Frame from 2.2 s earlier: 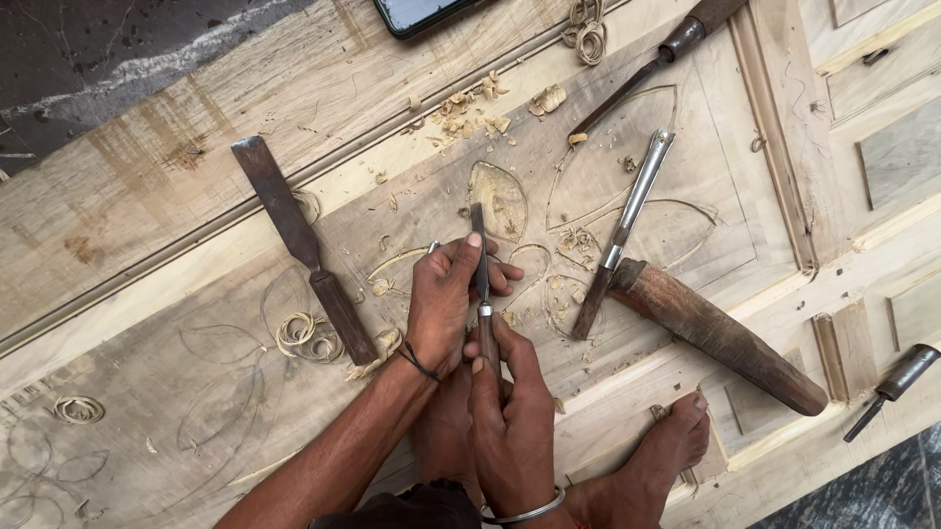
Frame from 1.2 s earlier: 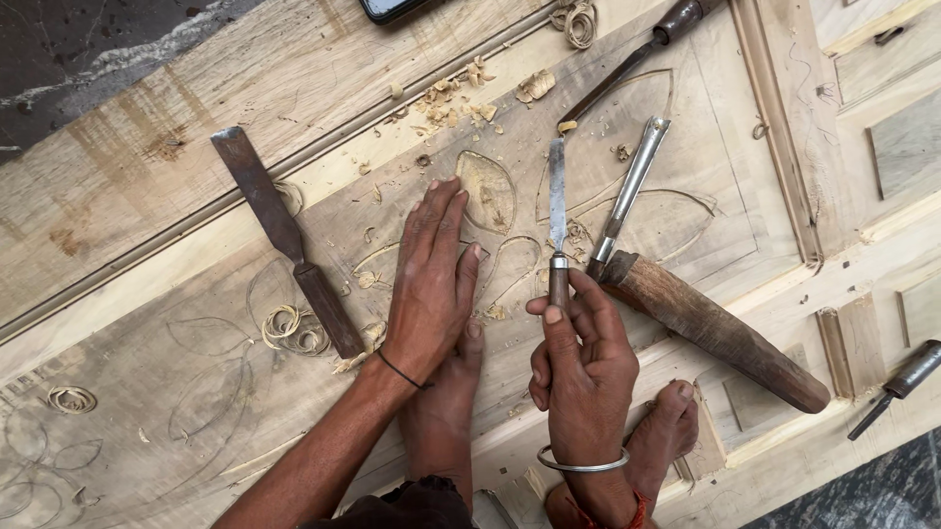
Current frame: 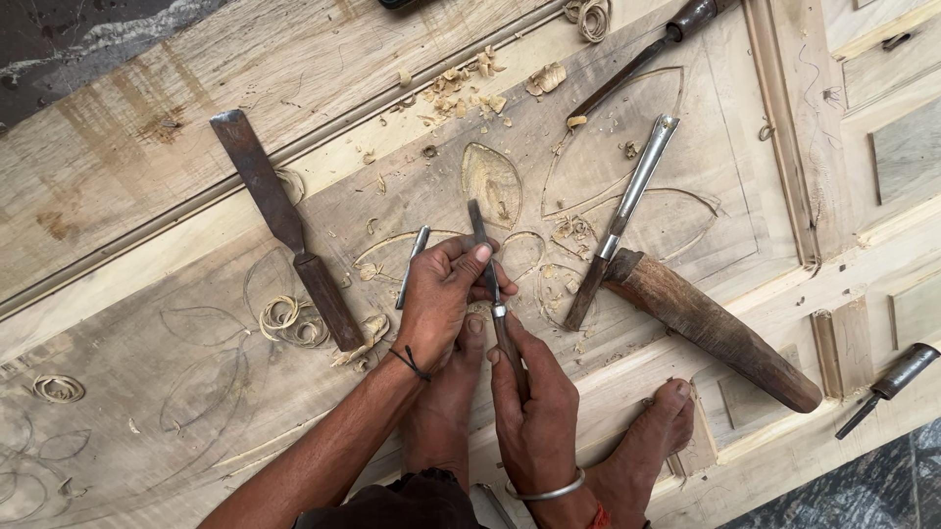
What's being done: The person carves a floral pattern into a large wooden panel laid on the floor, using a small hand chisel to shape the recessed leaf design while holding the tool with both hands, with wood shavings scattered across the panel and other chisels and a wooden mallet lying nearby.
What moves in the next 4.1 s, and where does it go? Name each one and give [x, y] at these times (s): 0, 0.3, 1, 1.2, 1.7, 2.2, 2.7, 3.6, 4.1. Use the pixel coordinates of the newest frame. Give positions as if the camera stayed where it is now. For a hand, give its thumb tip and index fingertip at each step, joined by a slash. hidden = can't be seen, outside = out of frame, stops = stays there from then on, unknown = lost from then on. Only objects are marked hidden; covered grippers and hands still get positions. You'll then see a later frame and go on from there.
small flat chisel with wooden handle: [497, 303] [499, 307] [497, 303] [496, 300] [497, 302] [490, 286] [495, 280] [528, 310] [494, 330]
left hand: [485, 245]/[497, 254] [490, 250]/[498, 260] [488, 240]/[499, 252] [485, 242]/[498, 248] [488, 243]/[501, 251] [476, 228]/[492, 238] [473, 222]/[494, 225] [495, 271]/[504, 257] [501, 258]/[504, 280]
right hand: [494, 353]/[507, 314] [498, 363]/[511, 325] [492, 353]/[507, 311] [496, 356]/[509, 318] [496, 357]/[509, 321] [490, 346]/[503, 306] [499, 334]/[512, 295] [533, 365]/[532, 327] [496, 376]/[483, 353]

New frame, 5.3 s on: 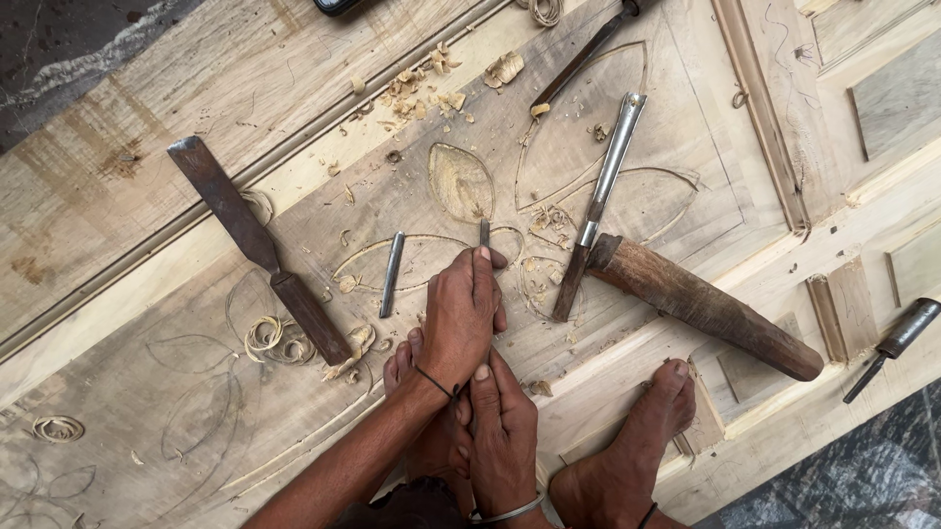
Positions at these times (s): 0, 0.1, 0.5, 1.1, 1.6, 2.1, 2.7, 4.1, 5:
small flat chisel with wooden handle: [484, 323] [488, 320] [492, 330] [497, 327] [506, 309] [511, 315] [514, 316] [521, 308] [527, 302]
left hand: [486, 247]/[505, 268] [488, 245]/[506, 265] [487, 251]/[506, 265] [492, 251]/[510, 266] [499, 235]/[513, 255] [501, 238]/[509, 257] [501, 241]/[509, 260] [504, 230]/[512, 257] [507, 226]/[513, 254]
right hand: [483, 365]/[458, 345] [487, 363]/[469, 337] [495, 370]/[473, 347] [500, 367]/[486, 340] [509, 349]/[497, 320] [513, 353]/[504, 327] [520, 356]/[512, 331] [531, 364]/[536, 324] [541, 360]/[541, 321]

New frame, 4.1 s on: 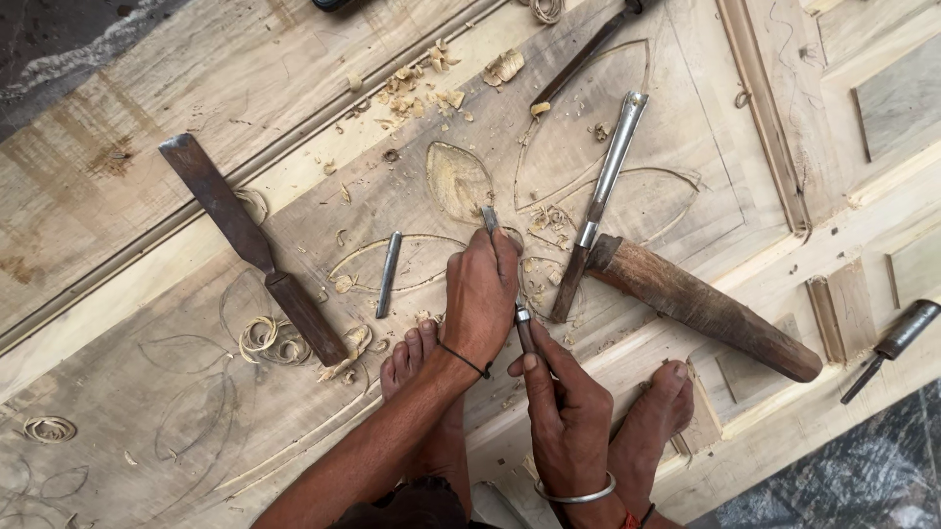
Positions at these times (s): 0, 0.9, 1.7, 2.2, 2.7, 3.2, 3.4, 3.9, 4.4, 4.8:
small flat chisel with wooden handle: [519, 307] [525, 302] [526, 296] [521, 293] [499, 321] [496, 321] [496, 318] [505, 304] [491, 326] [488, 325]
left hand: [502, 229]/[511, 255] [506, 225]/[511, 253] [505, 221]/[508, 248] [503, 222]/[500, 250] [497, 250]/[495, 272] [494, 248]/[492, 271] [496, 239]/[489, 266] [498, 236]/[499, 266] [490, 254]/[498, 281] [491, 250]/[501, 275]
right hand: [529, 364]/[534, 323] [539, 359]/[539, 321] [543, 350]/[539, 312] [536, 352]/[533, 316] [509, 370]/[506, 336] [505, 369]/[502, 335] [502, 365]/[498, 332] [512, 358]/[510, 324] [497, 380]/[497, 344] [490, 376]/[494, 337]

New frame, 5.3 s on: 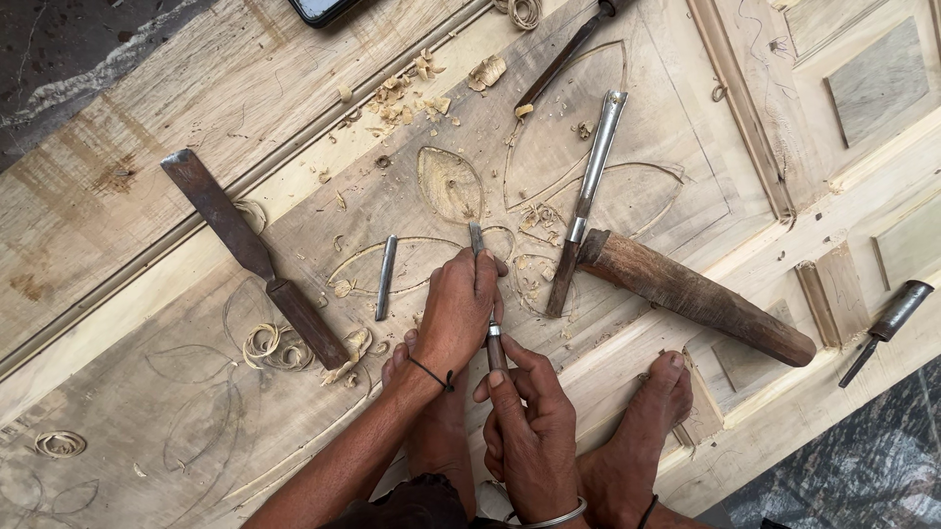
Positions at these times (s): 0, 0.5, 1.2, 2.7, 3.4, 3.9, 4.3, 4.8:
small flat chisel with wooden handle: [493, 325] [496, 316] [505, 316] [527, 285] [534, 287] [544, 277] [815, 246] [647, 195]
left hand: [486, 251]/[500, 276] [492, 240]/[507, 269] [495, 238]/[512, 264] [506, 216]/[526, 237] [504, 216]/[526, 236] [512, 210]/[530, 239] [538, 272]/[536, 233] [491, 269]/[491, 235]
right hand: [497, 376]/[496, 342] [497, 367]/[500, 333] [511, 362]/[513, 328] [547, 334]/[543, 298] [557, 324]/[550, 291] [580, 316]/[566, 284] [895, 295]/[862, 253] [715, 248]/[681, 210]

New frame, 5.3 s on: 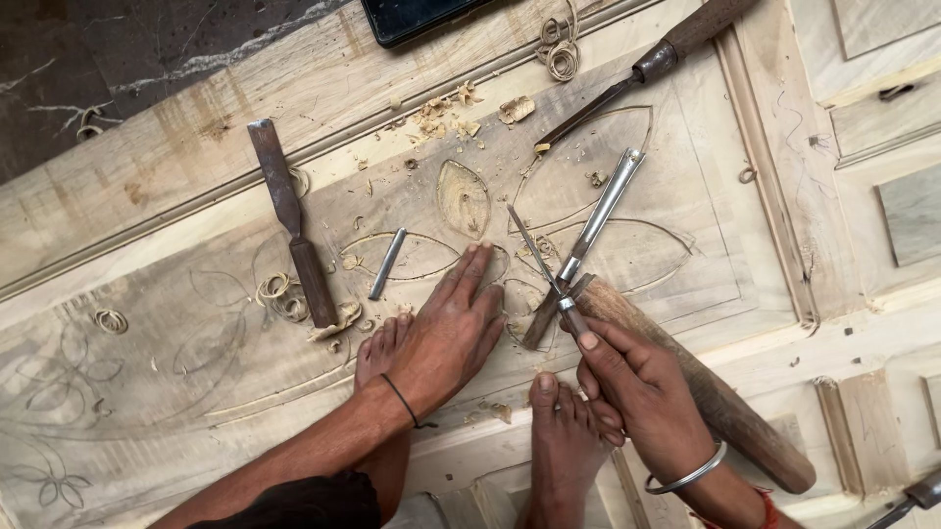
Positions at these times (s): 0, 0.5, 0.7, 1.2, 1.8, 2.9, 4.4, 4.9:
small flat chisel with wooden handle: [563, 298] [548, 280] [572, 285] [581, 312] [596, 311] [593, 305] [598, 315] [598, 316]
left hand: [503, 314]/[495, 285] [502, 366]/[496, 357] [502, 304]/[486, 258] [527, 285]/[535, 291] [564, 283]/[564, 293] [548, 271]/[561, 287] stops
right hand: [589, 338]/[565, 330] [571, 328]/[560, 299] [598, 340]/[589, 295] [612, 365]/[606, 316] [622, 365]/[609, 314] [623, 358]/[612, 313] [626, 367]/[624, 325] [625, 365]/[622, 323]

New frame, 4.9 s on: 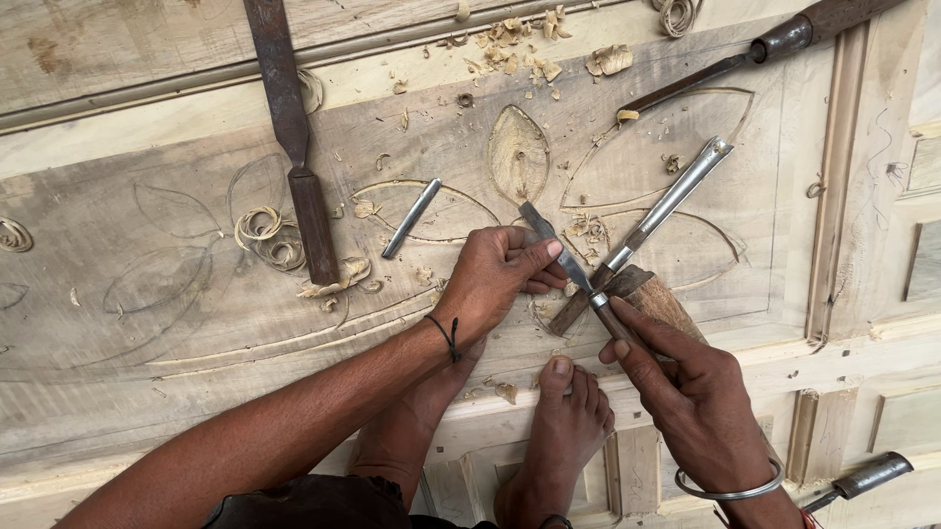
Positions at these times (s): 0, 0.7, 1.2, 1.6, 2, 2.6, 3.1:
small flat chisel with wooden handle: [594, 294] [591, 285] [582, 276] [579, 277] [567, 264] [567, 270] [566, 259]
left hand: [555, 245]/[555, 260] [547, 235]/[550, 255] [541, 227]/[547, 249] [537, 229]/[546, 250] [527, 220]/[537, 244] [527, 218]/[541, 244] [515, 204]/[533, 212]
right hand: [619, 349]/[616, 305] [622, 342]/[614, 294] [613, 327]/[605, 282] [610, 330]/[600, 286] [597, 324]/[592, 280] [597, 321]/[588, 279] [594, 315]/[588, 272]

